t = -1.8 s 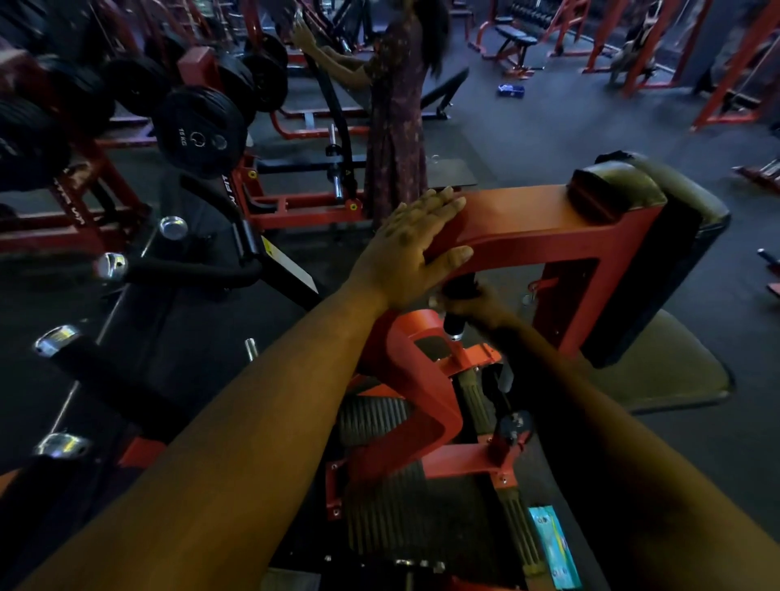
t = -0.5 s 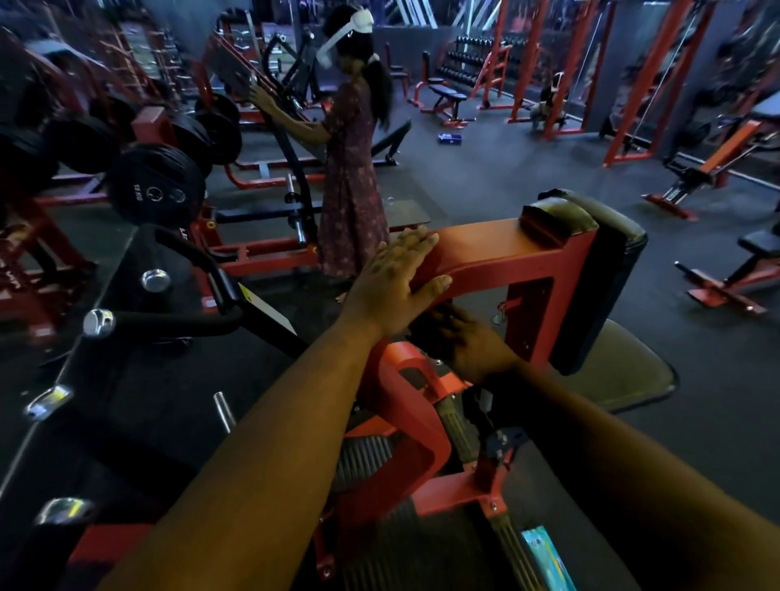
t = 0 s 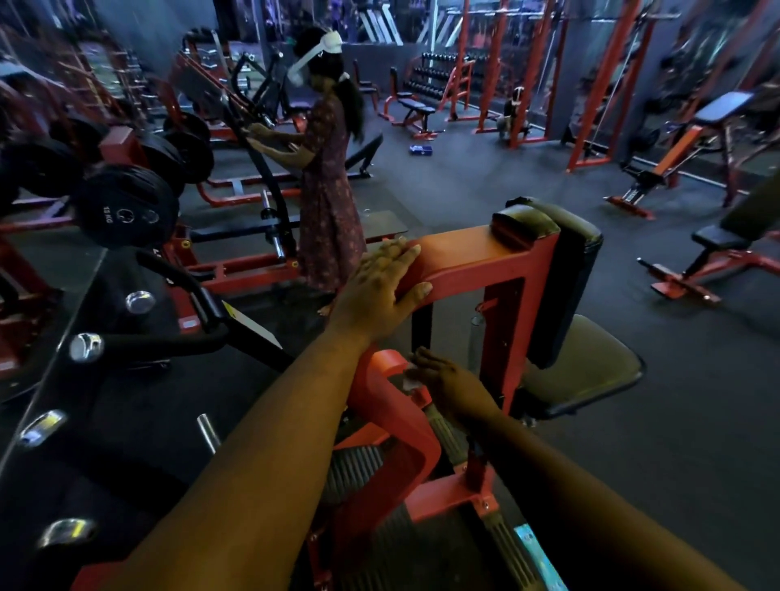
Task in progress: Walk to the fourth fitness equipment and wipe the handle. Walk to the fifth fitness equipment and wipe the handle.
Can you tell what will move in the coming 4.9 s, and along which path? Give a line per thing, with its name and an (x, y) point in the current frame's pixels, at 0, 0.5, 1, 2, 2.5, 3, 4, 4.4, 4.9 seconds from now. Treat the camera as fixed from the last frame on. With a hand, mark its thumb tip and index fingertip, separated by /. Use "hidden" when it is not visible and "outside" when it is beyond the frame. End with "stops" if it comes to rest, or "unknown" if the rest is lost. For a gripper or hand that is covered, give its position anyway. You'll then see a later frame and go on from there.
white cleaning wipe: (412, 377) (524, 398) outside outside outside outside outside outside outside
left hand: (425, 283)/(411, 244) (469, 340)/(451, 276) outside outside outside outside outside outside outside
right hand: (426, 384)/(408, 371) (526, 400)/(527, 394) outside outside outside outside outside outside outside

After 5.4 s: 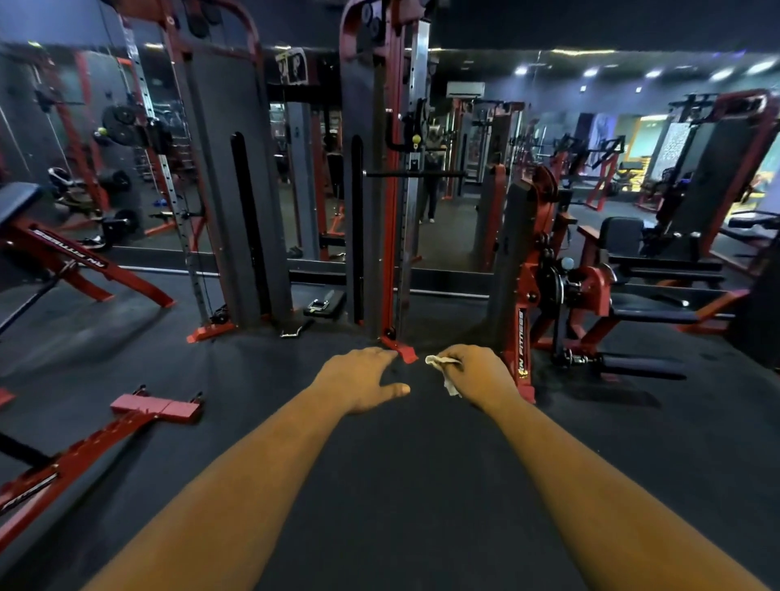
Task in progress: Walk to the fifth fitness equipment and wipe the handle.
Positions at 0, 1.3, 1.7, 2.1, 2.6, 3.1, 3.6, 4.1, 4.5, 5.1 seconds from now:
white cleaning wipe: (440, 366) (422, 220) (419, 192) (429, 168) (431, 173) (447, 170) (436, 173) (448, 174) (426, 175) (421, 175)
left hand: (408, 386)/(396, 346) (405, 220)/(401, 208) (406, 192)/(403, 182) (413, 176)/(407, 165) (418, 175)/(409, 176) stops
right hand: (443, 365)/(438, 369) (422, 220)/(419, 218) (420, 193)/(418, 189) (433, 170)/(430, 164) (425, 177)/(434, 176) (436, 178)/(439, 171) (439, 178)/(437, 170) (452, 178)/(452, 170) (428, 179)/(426, 171) (426, 179)/(421, 171)

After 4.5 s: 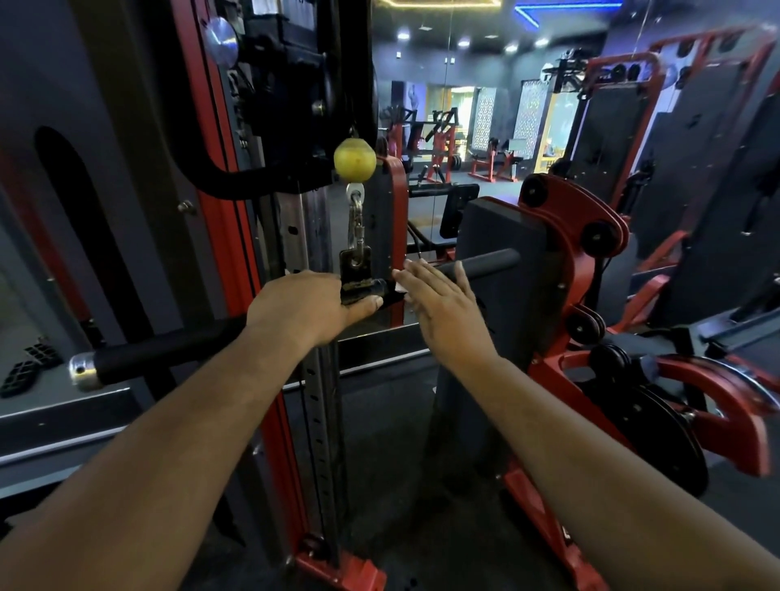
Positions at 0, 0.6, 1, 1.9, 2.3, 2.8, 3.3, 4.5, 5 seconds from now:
white cleaning wipe: (401, 285) (385, 290) (447, 257) (391, 286) (485, 239) (453, 241) (465, 232) (401, 260) (480, 252)
black straight bar cable handle: (358, 294) (354, 294) (352, 295) (344, 293) (344, 295) (341, 295) stops
left hand: (384, 300)/(336, 306) (379, 300)/(334, 309) (377, 302)/(328, 312) (367, 298)/(319, 312) stops
right hand: (418, 300)/(400, 269) (409, 303)/(384, 274) (456, 292)/(436, 262) (394, 316)/(378, 286) (480, 261)/(469, 236) (452, 269)/(447, 234) (466, 257)/(468, 218) (417, 280)/(396, 254) (505, 255)/(497, 229)

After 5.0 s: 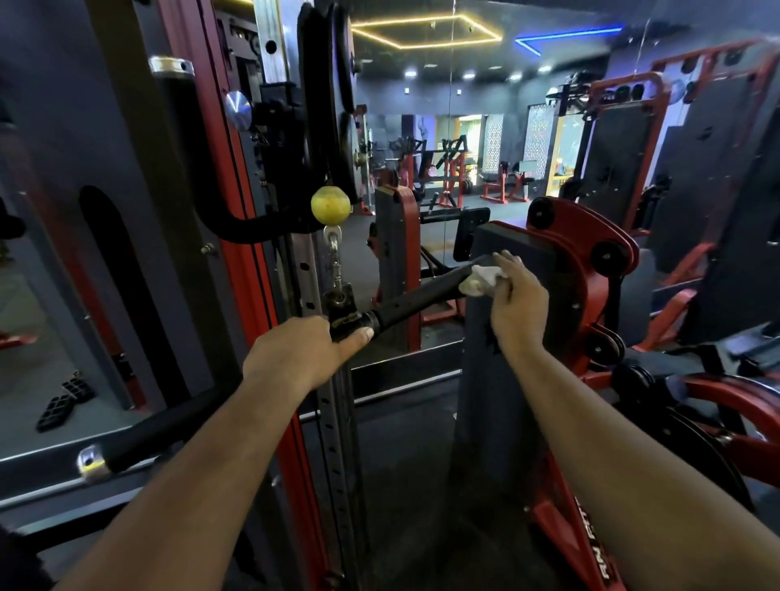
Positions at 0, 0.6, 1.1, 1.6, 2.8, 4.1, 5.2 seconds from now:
white cleaning wipe: (481, 280) (432, 305) (471, 269) (448, 299) (442, 261) (395, 287) hidden
right hand: (506, 281)/(497, 257) (419, 313)/(413, 304) (467, 279)/(460, 270) (445, 293)/(436, 291) (473, 241)/(441, 258) (425, 271)/(401, 284) (414, 279)/(423, 292)

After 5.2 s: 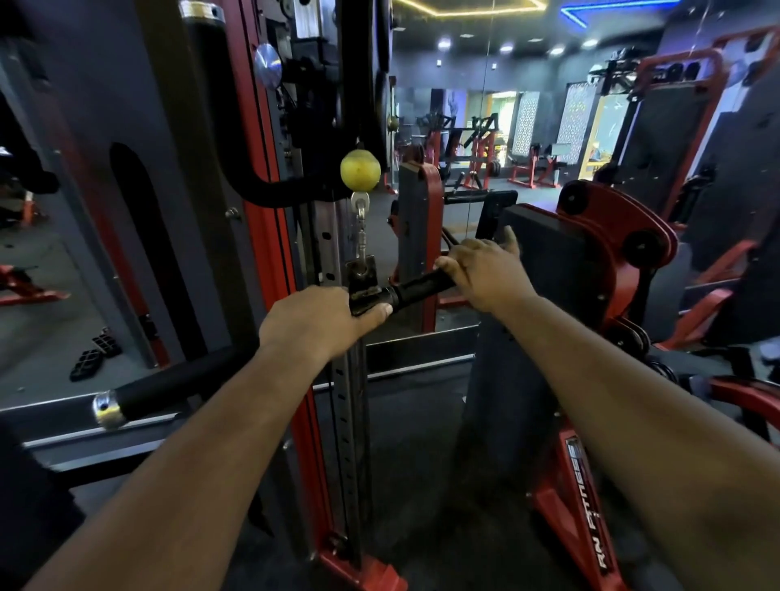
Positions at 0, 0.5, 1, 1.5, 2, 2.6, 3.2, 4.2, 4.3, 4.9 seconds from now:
white cleaning wipe: hidden (475, 258) (477, 252) (478, 256) (422, 277) (449, 262) (421, 274) (499, 246) (462, 259) (418, 287)
left hand: (392, 307)/(345, 321) (398, 309)/(350, 320) (399, 307)/(350, 321) (404, 307)/(357, 324) (409, 306)/(361, 324) (408, 308)/(362, 325) (399, 308)/(347, 320) (402, 307)/(354, 321) (404, 306)/(356, 322) (408, 306)/(362, 328)
right hand: (439, 254)/(447, 269) (463, 265)/(483, 258) (501, 265)/(486, 244) (502, 276)/(490, 245) (447, 295)/(429, 268) (461, 268)/(460, 266) (442, 292)/(423, 270) (512, 263)/(506, 238) (484, 281)/(470, 248) (441, 311)/(423, 276)

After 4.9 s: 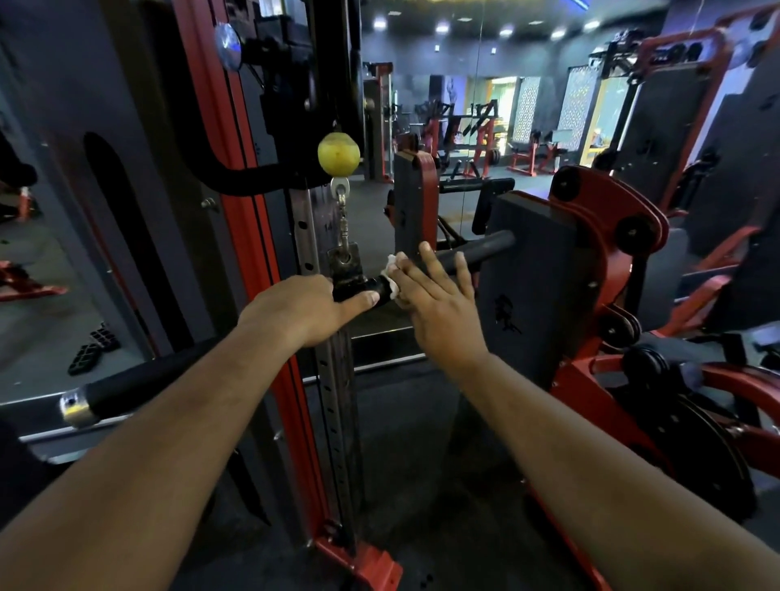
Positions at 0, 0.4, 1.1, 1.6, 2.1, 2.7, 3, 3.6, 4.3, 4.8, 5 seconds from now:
white cleaning wipe: (391, 275) (384, 282) (424, 280) (470, 253) (406, 249) (462, 238) (362, 281) (357, 284) (238, 295) (131, 339) (77, 361)
black straight bar cable handle: (350, 290) (353, 291) (345, 290) (334, 292) (331, 292) (325, 289) (308, 288) (307, 290) (213, 302) (204, 297) (176, 299)
left hand: (378, 295)/(334, 318) (382, 294)/(335, 318) (372, 293)/(325, 308) (356, 297)/(314, 316) (351, 298)/(309, 316) (328, 298)/(288, 307) (326, 294)/(289, 304) (95, 353)/(108, 321) (70, 419)/(80, 403) (76, 425)/(87, 409) (75, 421)/(69, 412)
right hand: (416, 300)/(396, 264) (405, 292)/(384, 270) (433, 291)/(433, 268) (470, 240)/(444, 244) (434, 239)/(395, 251) (476, 257)/(468, 232) (372, 291)/(356, 259) (364, 297)/(355, 258) (229, 319)/(251, 289) (143, 335)/(229, 310) (15, 451)/(115, 364)

